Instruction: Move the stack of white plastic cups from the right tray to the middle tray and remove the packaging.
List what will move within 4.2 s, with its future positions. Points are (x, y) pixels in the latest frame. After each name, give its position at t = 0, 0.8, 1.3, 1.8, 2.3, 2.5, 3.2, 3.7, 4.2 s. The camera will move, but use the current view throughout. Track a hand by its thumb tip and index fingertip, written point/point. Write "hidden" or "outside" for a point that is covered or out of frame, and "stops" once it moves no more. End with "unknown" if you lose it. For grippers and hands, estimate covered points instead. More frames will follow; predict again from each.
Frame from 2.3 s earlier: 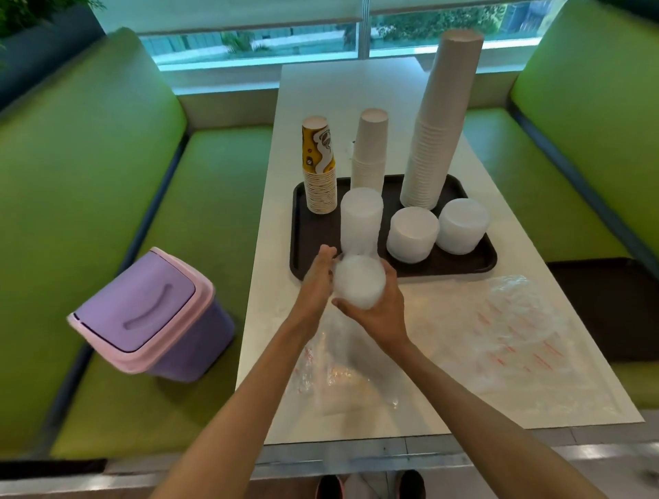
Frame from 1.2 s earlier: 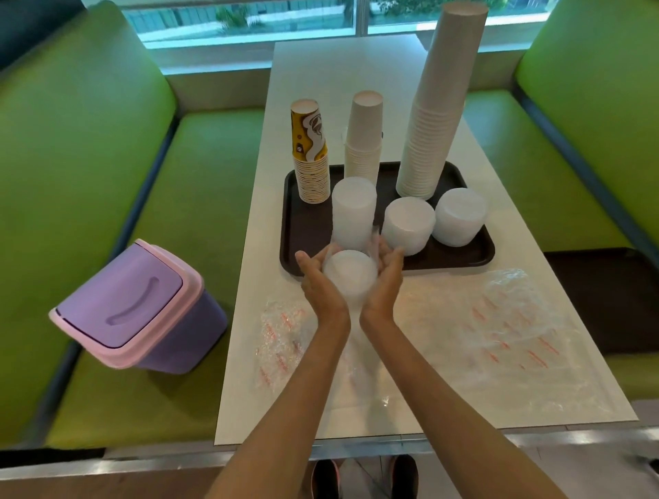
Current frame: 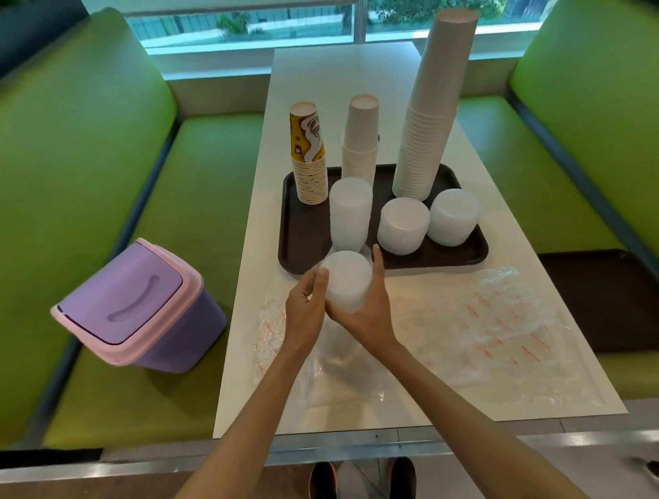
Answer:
clear plastic sleeve: (346, 345) (339, 360) (343, 363) stops
white plastic lid: hidden hidden hidden hidden (349, 271) (348, 271) (347, 265) (300, 229) (315, 235)
left hand: (322, 268)/(330, 261) (360, 300)/(324, 246) (351, 311)/(329, 266) (303, 296)/(311, 265) (345, 260)/(344, 240) (345, 262)/(344, 245) (344, 243)/(341, 237) (293, 228)/(284, 224) (307, 231)/(298, 229)
right hand: (316, 299)/(366, 247) (321, 313)/(359, 281) (352, 308)/(377, 257) (323, 298)/(361, 258) (319, 289)/(361, 251) (321, 288)/(358, 253) stops

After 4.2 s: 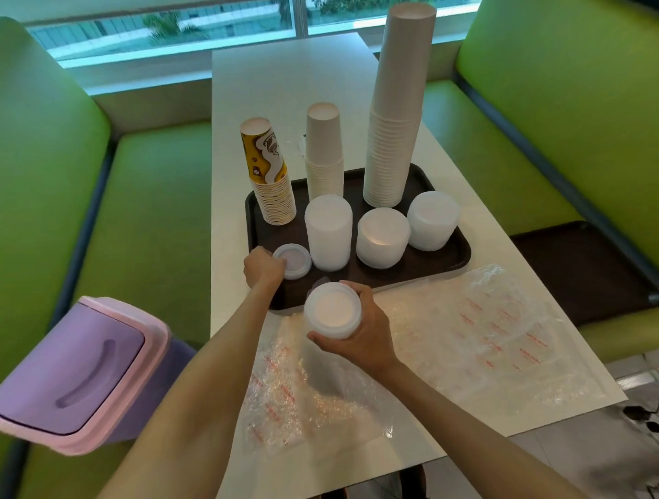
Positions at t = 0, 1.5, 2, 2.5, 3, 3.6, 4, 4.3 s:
white plastic lid: hidden (334, 307) (336, 306) (275, 256) (290, 259) (292, 256) (292, 266) (292, 266)
left hand: (282, 257)/(271, 256) (327, 297)/(323, 280) (329, 290)/(322, 279) (261, 251)/(256, 252) (275, 251)/(271, 251) (308, 269)/(278, 237) (308, 256)/(306, 252) (327, 302)/(325, 283)

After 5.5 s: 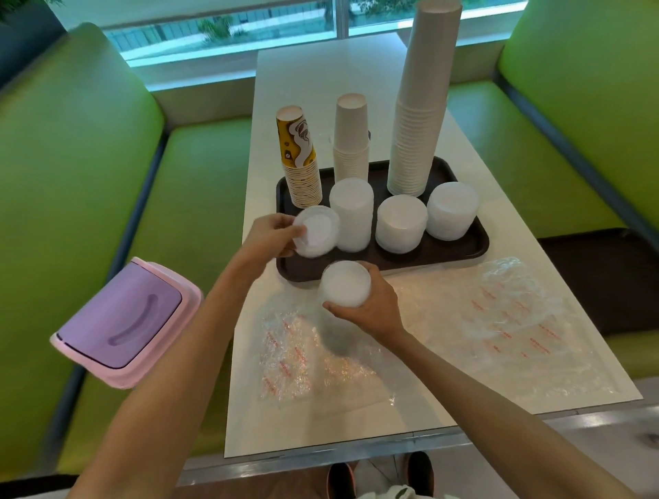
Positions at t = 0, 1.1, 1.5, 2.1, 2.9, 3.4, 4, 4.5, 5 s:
white plastic lid: hidden hidden hidden (347, 282) (348, 283) (337, 259) (306, 228) stops
left hand: (303, 227)/(301, 222) (329, 247)/(301, 213) (328, 247)/(298, 211) (346, 273)/(350, 255) (352, 281)/(353, 261) (329, 245)/(331, 240) (292, 222)/(287, 223) (329, 231)/(299, 208) (321, 229)/(291, 205)

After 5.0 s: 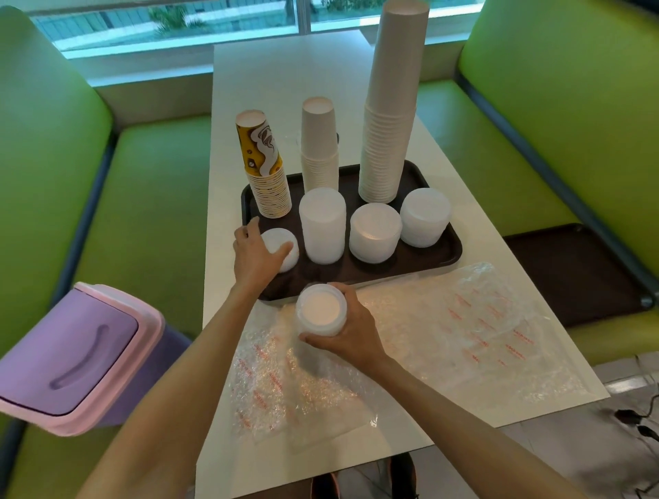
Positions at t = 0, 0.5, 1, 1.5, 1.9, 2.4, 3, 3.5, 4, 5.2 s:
white plastic lid: hidden hidden hidden hidden hidden (318, 296) (317, 296) (274, 254) (272, 236) (278, 241)
left hand: (290, 242)/(256, 217) (281, 278)/(286, 278) (289, 289)/(305, 291) (302, 301)/(302, 302) (308, 292)/(287, 277) (312, 292)/(305, 276) (312, 287)/(306, 272) (259, 247)/(254, 245) (259, 230)/(256, 232) (296, 250)/(272, 216)
right hand: (297, 334)/(325, 285) (309, 348)/(347, 269) (305, 337)/(337, 286) (304, 349)/(338, 289) (296, 335)/(331, 277) (297, 322)/(326, 276) stops

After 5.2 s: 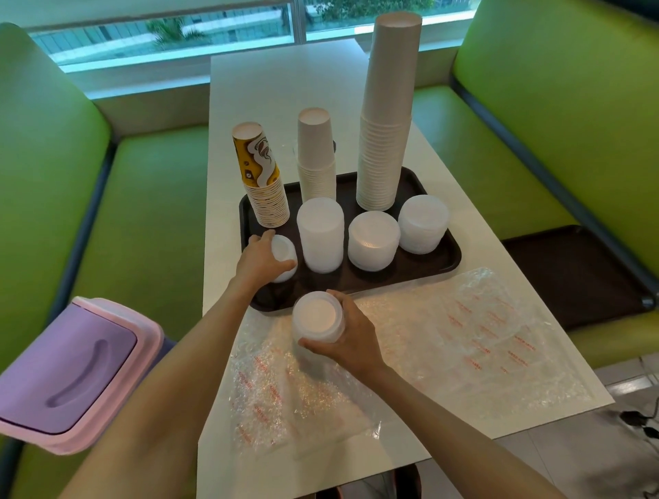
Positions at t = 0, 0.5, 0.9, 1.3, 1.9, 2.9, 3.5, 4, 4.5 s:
white plastic lid: hidden hidden hidden hidden hidden (319, 311) (320, 312) (280, 268) (275, 247)
left hand: (296, 261)/(271, 227) (296, 273)/(298, 265) (316, 312)/(305, 284) (310, 307)/(293, 282) (302, 316)/(288, 305) (317, 303)/(315, 288) (319, 298)/(319, 288) (268, 259)/(263, 255) (262, 243)/(253, 244)
right hand: (296, 339)/(326, 292) (297, 339)/(325, 291) (296, 346)/(335, 284) (296, 340)/(335, 284) (299, 347)/(341, 293) (292, 339)/(325, 294) (297, 342)/(329, 297) stops

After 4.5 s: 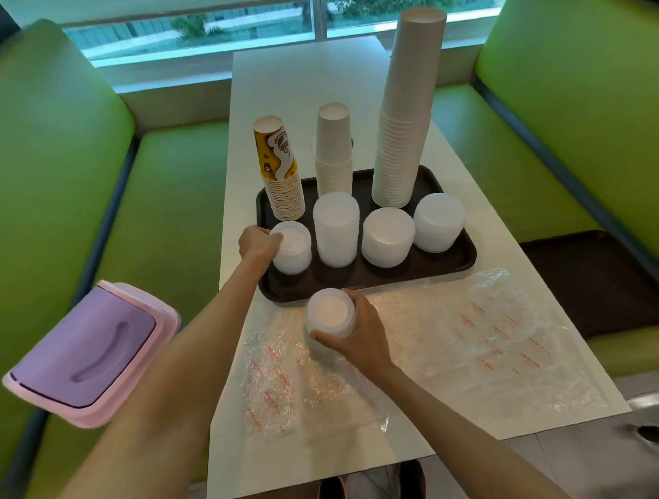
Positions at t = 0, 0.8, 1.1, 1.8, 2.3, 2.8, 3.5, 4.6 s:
stack of white plastic lids: (331, 314) (331, 314) (331, 314) (332, 314) (336, 309) (342, 306) (348, 298) (348, 309)
clear plastic sleeve: (341, 393) (341, 393) (341, 393) (338, 380) (339, 377) (344, 363) stops
left hand: (278, 235)/(270, 236) (309, 248)/(281, 218) (299, 233)/(261, 207) (327, 310)/(310, 306) (334, 302)/(316, 300) (338, 302)/(323, 286) (311, 282)/(312, 287) (296, 287)/(297, 293)
right hand: (308, 332)/(342, 291) (308, 332)/(341, 291) (306, 332)/(341, 291) (346, 304)/(353, 295) (352, 299)/(354, 294) (339, 267)/(345, 273) (369, 270)/(341, 279) (376, 272)/(344, 288)

